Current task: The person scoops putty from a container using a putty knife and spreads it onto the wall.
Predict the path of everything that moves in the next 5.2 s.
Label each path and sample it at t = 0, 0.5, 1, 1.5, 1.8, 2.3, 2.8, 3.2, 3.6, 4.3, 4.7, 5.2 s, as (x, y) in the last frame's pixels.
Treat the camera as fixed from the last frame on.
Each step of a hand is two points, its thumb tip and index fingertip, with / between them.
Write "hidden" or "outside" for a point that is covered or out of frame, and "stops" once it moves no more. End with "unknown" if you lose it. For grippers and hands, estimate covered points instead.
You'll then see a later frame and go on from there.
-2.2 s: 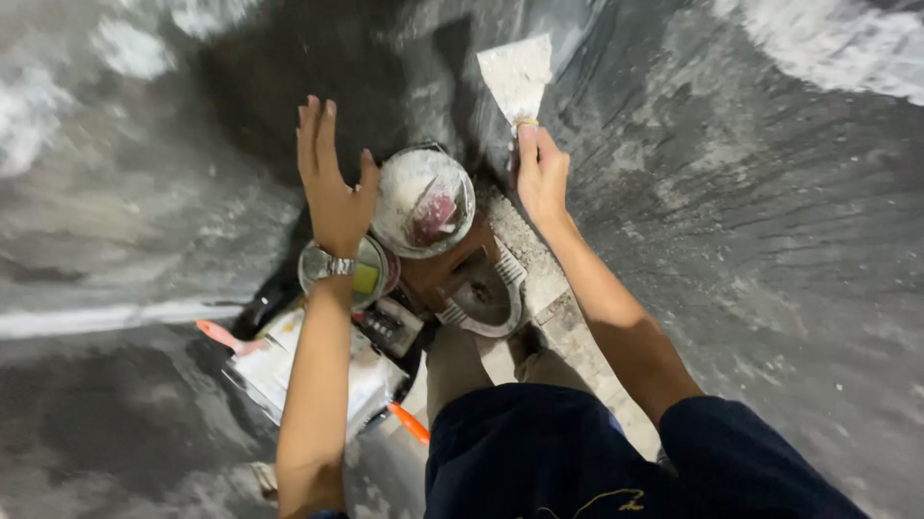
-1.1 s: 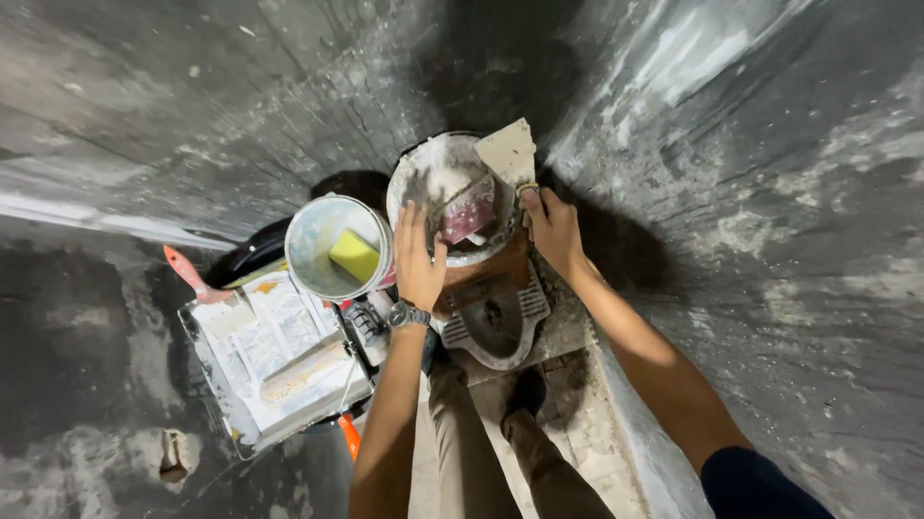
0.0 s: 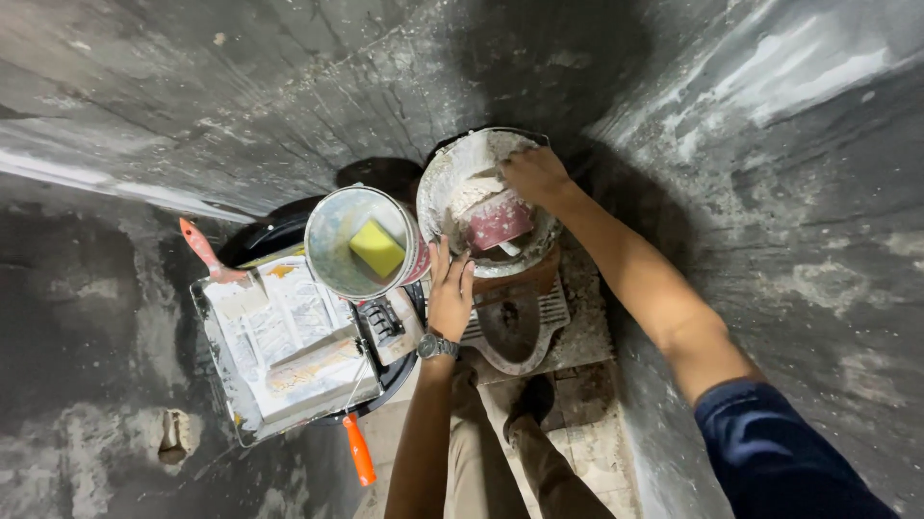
pink plastic putty spreader: (495, 218) (495, 218) (489, 209) (467, 186) (474, 181) (464, 185) (469, 191) (476, 192) (488, 180) (536, 249) outside hidden
left hand: (470, 267)/(469, 254) (464, 265)/(463, 252) (463, 262)/(462, 252) (461, 263)/(461, 251) (462, 261)/(463, 248) (468, 259)/(469, 246) (466, 259)/(466, 247) (468, 261)/(467, 255) (467, 259)/(465, 247) (450, 296)/(439, 266) (672, 325)/(672, 236) unknown
right hand: (511, 178)/(511, 172) (506, 178)/(499, 165) (489, 228)/(486, 221) (499, 205)/(481, 164) (505, 201)/(484, 162) (492, 194)/(468, 159) (471, 211)/(460, 169) (496, 204)/(489, 193) (508, 197)/(500, 179) (540, 255)/(534, 246) outside unknown

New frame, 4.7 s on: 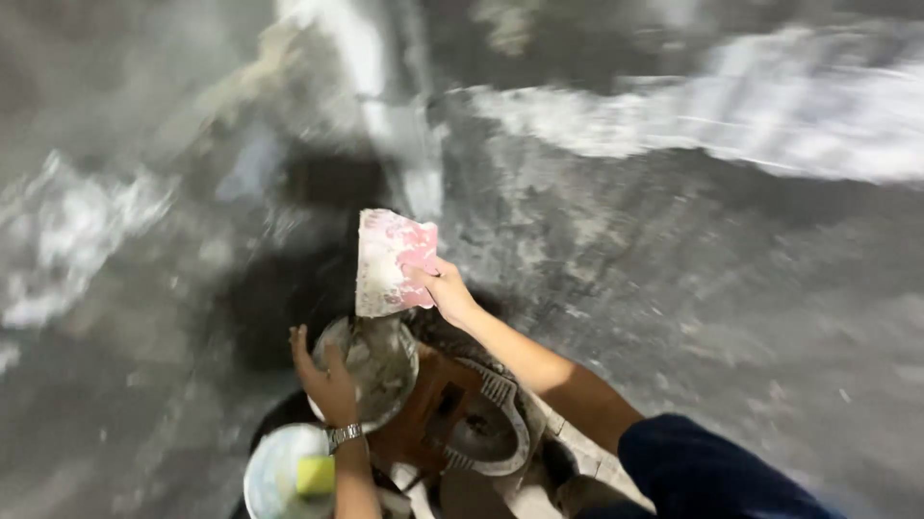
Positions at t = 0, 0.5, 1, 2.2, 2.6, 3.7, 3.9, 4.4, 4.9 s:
pink plastic putty spreader: (394, 262) (760, 170) outside outside outside outside outside outside outside
left hand: (330, 343)/(303, 327) (535, 221)/(514, 187) (726, 144)/(717, 86) (805, 97)/(810, 26) (876, 12)/outside (851, 10)/outside (827, 24)/outside (813, 37)/outside (802, 48)/outside
right hand: (410, 269)/(403, 262) (781, 195)/(769, 176) outside outside outside outside outside outside outside

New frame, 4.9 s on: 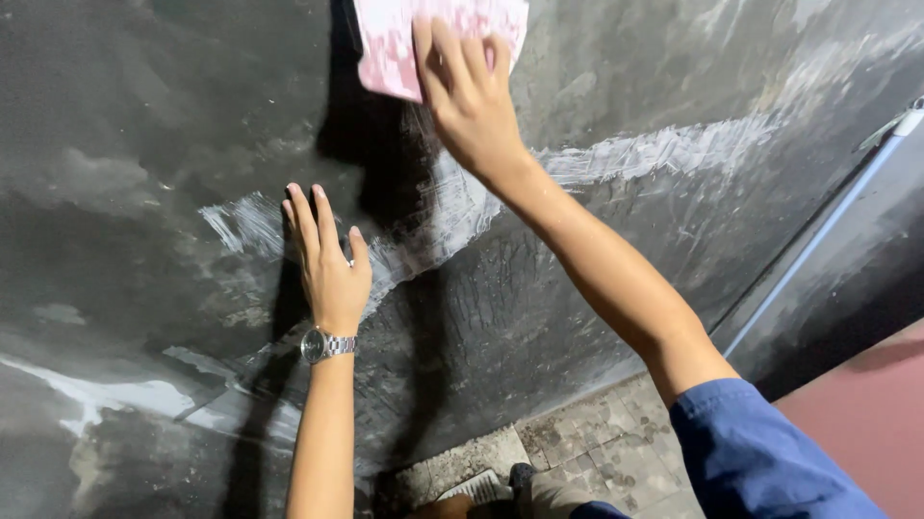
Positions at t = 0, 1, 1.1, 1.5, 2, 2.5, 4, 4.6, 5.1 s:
pink plastic putty spreader: (430, 32) (443, 168) (448, 125) (397, 156) (497, 118) (403, 170) (407, 189) (387, 205) (371, 224)
left hand: (353, 230)/(315, 186) (353, 244)/(313, 202) (353, 248)/(313, 208) (352, 253)/(316, 211) (357, 256)/(324, 216) (363, 259)/(331, 214) (325, 280)/(302, 247) (307, 322)/(289, 299) (314, 338)/(286, 309)
right hand: (438, 80)/(426, 25) (474, 209)/(452, 170) (475, 172)/(458, 129) (418, 203)/(401, 156) (509, 140)/(508, 129) (414, 219)/(410, 173) (428, 217)/(409, 180) (403, 239)/(383, 207) (389, 260)/(363, 227)

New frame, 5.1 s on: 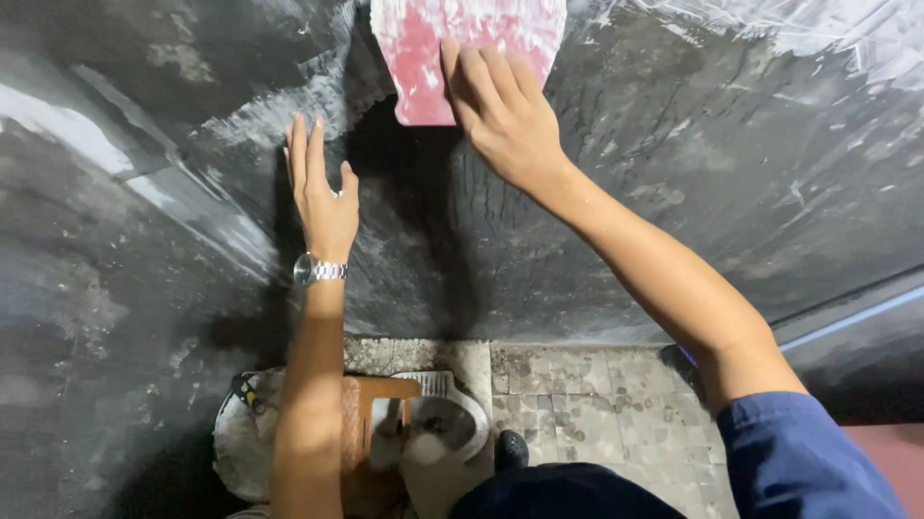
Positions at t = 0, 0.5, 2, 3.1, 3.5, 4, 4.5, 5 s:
pink plastic putty spreader: (462, 43) (439, 141) (344, 127) (506, 52) (532, 54) (513, 87) (488, 66) outside
left hand: (345, 167)/(321, 120) (338, 198)/(309, 150) (292, 244)/(237, 203) (378, 194)/(339, 144) (382, 170)/(345, 115) (389, 173)/(351, 120) (384, 162)/(351, 105) (395, 102)/(373, 29)
right hand: (467, 103)/(452, 44) (448, 182)/(430, 141) (364, 189)/(358, 153) (519, 116)/(499, 63) (532, 110)/(519, 59) (523, 146)/(512, 106) (502, 133)/(490, 87) (527, 67)/(524, 3)

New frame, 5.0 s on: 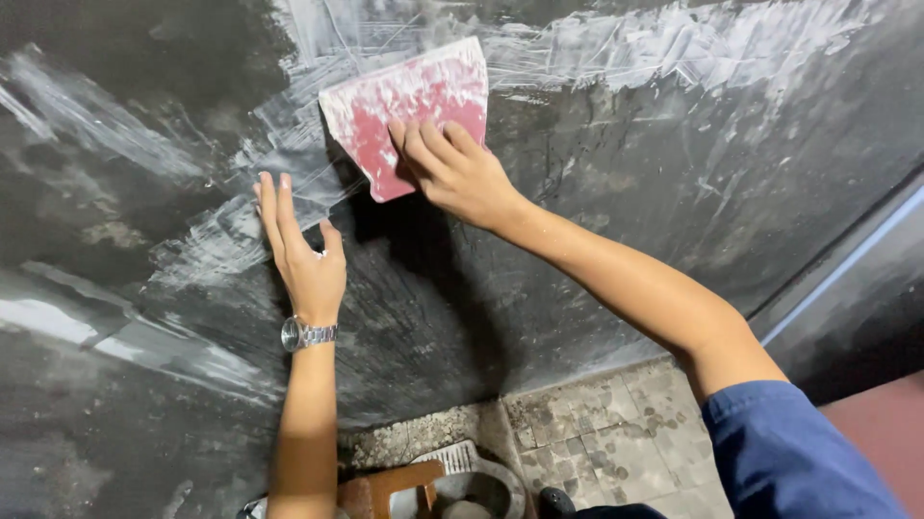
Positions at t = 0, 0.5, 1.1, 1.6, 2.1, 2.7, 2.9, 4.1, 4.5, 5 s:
pink plastic putty spreader: (409, 114) (449, 71) (439, 53) (461, 97) (471, 134) (522, 100) (518, 97) (589, 94) (608, 95) (616, 90)
left hand: (323, 223)/(283, 176) (342, 236)/(308, 192) (349, 236)/(315, 192) (342, 245)/(310, 201) (345, 249)/(313, 210) (365, 252)/(340, 213) (392, 250)/(365, 207) (464, 218)/(439, 175) stops
right hand: (426, 165)/(401, 121) (464, 121)/(444, 76) (463, 100)/(441, 54) (484, 135)/(460, 100) (492, 166)/(468, 138) (537, 139)/(516, 110) (529, 136)/(509, 106) (606, 132)/(586, 98) (623, 137)/(606, 106) (635, 124)/(614, 91)

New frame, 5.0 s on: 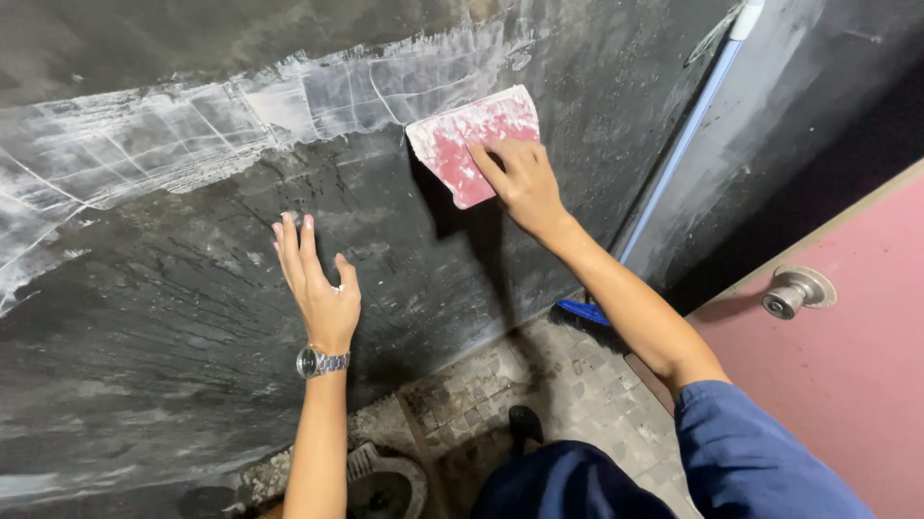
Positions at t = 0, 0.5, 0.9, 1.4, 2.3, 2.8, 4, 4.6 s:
pink plastic putty spreader: (475, 141) (420, 88) (442, 115) (481, 150) (505, 160) (491, 170) (475, 144) (455, 120)
left hand: (337, 260)/(304, 219) (336, 258)/(305, 215) (344, 257)/(314, 215) (350, 266)/(318, 226) (357, 267)/(326, 226) (365, 269)/(336, 229) (350, 289)/(322, 251) (294, 312)/(258, 275)
right hand: (494, 172)/(473, 143) (484, 86)/(451, 68) (460, 149)/(447, 116) (489, 166)/(484, 164) (519, 168)/(512, 157) (506, 183)/(500, 173) (494, 168)/(482, 160) (479, 106)/(456, 130)

